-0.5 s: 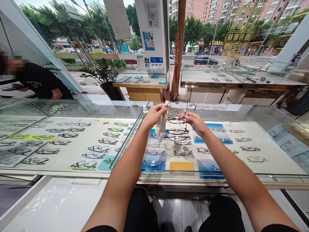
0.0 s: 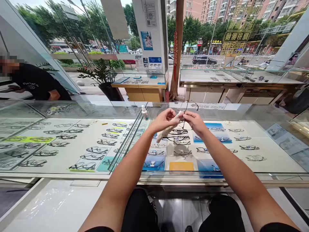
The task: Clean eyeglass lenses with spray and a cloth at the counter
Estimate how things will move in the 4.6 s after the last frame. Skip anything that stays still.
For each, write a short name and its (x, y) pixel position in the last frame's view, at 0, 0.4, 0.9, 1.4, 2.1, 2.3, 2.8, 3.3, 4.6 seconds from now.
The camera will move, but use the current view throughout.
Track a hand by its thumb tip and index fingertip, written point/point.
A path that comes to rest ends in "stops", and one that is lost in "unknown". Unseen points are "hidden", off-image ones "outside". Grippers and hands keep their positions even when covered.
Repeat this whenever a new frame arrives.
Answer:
thin black-framed eyeglasses: (187, 114) (191, 110) (192, 110) (192, 110) (192, 109) (189, 113) (189, 113) (191, 111) (191, 111)
beige cleaning cloth: (168, 128) (174, 120) (178, 119) (177, 121) (166, 125) (170, 122) (172, 123) hidden (168, 115)
left hand: (180, 123)/(174, 117) (171, 119)/(173, 116) (178, 119)/(177, 118) (174, 117)/(173, 121) (164, 107)/(166, 111) (168, 109)/(168, 115) (169, 107)/(167, 114) unknown
right hand: (182, 115)/(179, 117) (187, 111)/(184, 112) (188, 110)/(185, 111) (187, 110)/(185, 112) (190, 108)/(188, 110) (187, 112)/(186, 116) (186, 113)/(184, 116) (187, 110)/(185, 113) (186, 111)/(184, 113)

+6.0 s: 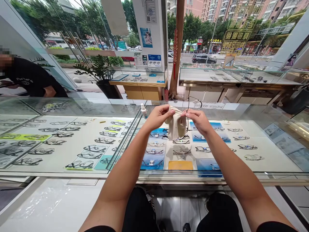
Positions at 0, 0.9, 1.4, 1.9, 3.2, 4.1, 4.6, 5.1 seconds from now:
thin black-framed eyeglasses: (190, 111) (193, 109) (193, 109) (191, 110) (192, 110) (193, 109) (193, 109) (195, 106)
beige cleaning cloth: (177, 123) (181, 121) (178, 122) (178, 122) (182, 125) (184, 126) stops
left hand: (177, 111)/(172, 117) (179, 116)/(173, 119) (176, 110)/(172, 111) (177, 108)/(172, 111) (184, 112)/(179, 114) (180, 120)/(182, 117) (185, 115)/(184, 120) (185, 123)/(183, 119)
right hand: (185, 114)/(182, 117) (189, 110)/(187, 112) (188, 111)/(186, 113) (188, 111)/(186, 114) (188, 110)/(184, 114) (190, 109)/(186, 112) (190, 109)/(186, 110) (193, 108)/(189, 108)

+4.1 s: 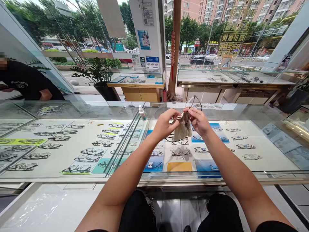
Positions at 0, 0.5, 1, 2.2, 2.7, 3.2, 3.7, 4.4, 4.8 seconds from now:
thin black-framed eyeglasses: (191, 110) (191, 110) (193, 108) (188, 113) (187, 113) (187, 112) (182, 106) (182, 109) (183, 109)
left hand: (178, 121)/(180, 118) (183, 116)/(182, 121) (183, 124)/(181, 120) (187, 122)/(185, 123) (186, 123)/(186, 120) (187, 122)/(187, 123) (183, 117)/(182, 115) (186, 124)/(183, 124) (187, 122)/(185, 118)
right hand: (188, 111)/(184, 113) (188, 111)/(184, 112) (190, 109)/(187, 109) (186, 113)/(183, 116) (185, 113)/(182, 116) (186, 112)/(183, 115) (180, 109)/(177, 111) (183, 113)/(181, 115) (184, 112)/(183, 113)

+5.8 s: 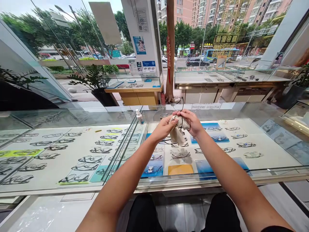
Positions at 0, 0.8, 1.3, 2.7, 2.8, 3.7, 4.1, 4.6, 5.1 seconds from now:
thin black-framed eyeglasses: (179, 111) (178, 112) (178, 112) (173, 117) (174, 117) (174, 116) (173, 116) (173, 119) (174, 116)
beige cleaning cloth: (177, 131) (174, 131) (171, 123) (171, 125) (172, 126) (171, 122) (171, 122) (170, 127) (173, 122)
left hand: (179, 119)/(181, 122) (178, 115)/(178, 122) (166, 107)/(172, 113) (173, 111)/(173, 117) (173, 111)/(174, 116) (177, 119)/(175, 114) (177, 116)/(174, 113) (172, 110)/(170, 117) (174, 119)/(174, 112)
right hand: (180, 112)/(179, 115) (178, 113)/(176, 114) (179, 114)/(178, 116) (173, 122)/(175, 125) (176, 121)/(177, 124) (175, 121)/(175, 124) (175, 122)/(174, 125) (173, 124)/(174, 126) (177, 119)/(177, 122)

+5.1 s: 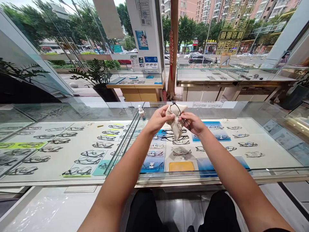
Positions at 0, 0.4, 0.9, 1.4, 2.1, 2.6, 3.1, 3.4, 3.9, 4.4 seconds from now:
thin black-framed eyeglasses: (177, 113) (177, 118) (177, 113) (177, 115) (177, 116) (180, 108) (182, 106) (178, 110) (177, 113) (173, 105)
beige cleaning cloth: (176, 119) (171, 122) (176, 118) (175, 124) (173, 124) (165, 119) (155, 113) (164, 112) (165, 115) (157, 110)
left hand: (177, 116)/(177, 109) (179, 111)/(173, 114) (179, 115)/(176, 108) (175, 108)/(174, 111) (175, 107)/(174, 112) (164, 100)/(161, 103) (163, 101)/(160, 102) (180, 119)/(172, 97) (181, 121)/(176, 102) (173, 108)/(160, 95)
right hand: (180, 116)/(179, 119) (175, 122)/(174, 124) (179, 116)/(179, 119) (178, 119)/(178, 121) (176, 121)/(175, 124) (183, 111)/(183, 114) (187, 108)/(187, 112) (184, 112)/(185, 117) (183, 115)/(185, 120) (179, 115)/(188, 100)

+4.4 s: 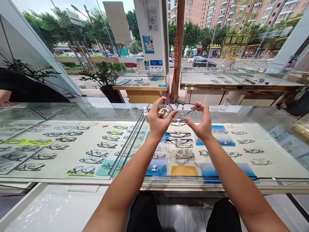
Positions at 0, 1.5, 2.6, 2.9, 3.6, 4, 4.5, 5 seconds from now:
right hand: (184, 118)/(194, 104) (188, 112)/(197, 104) (189, 111)/(196, 102) stops

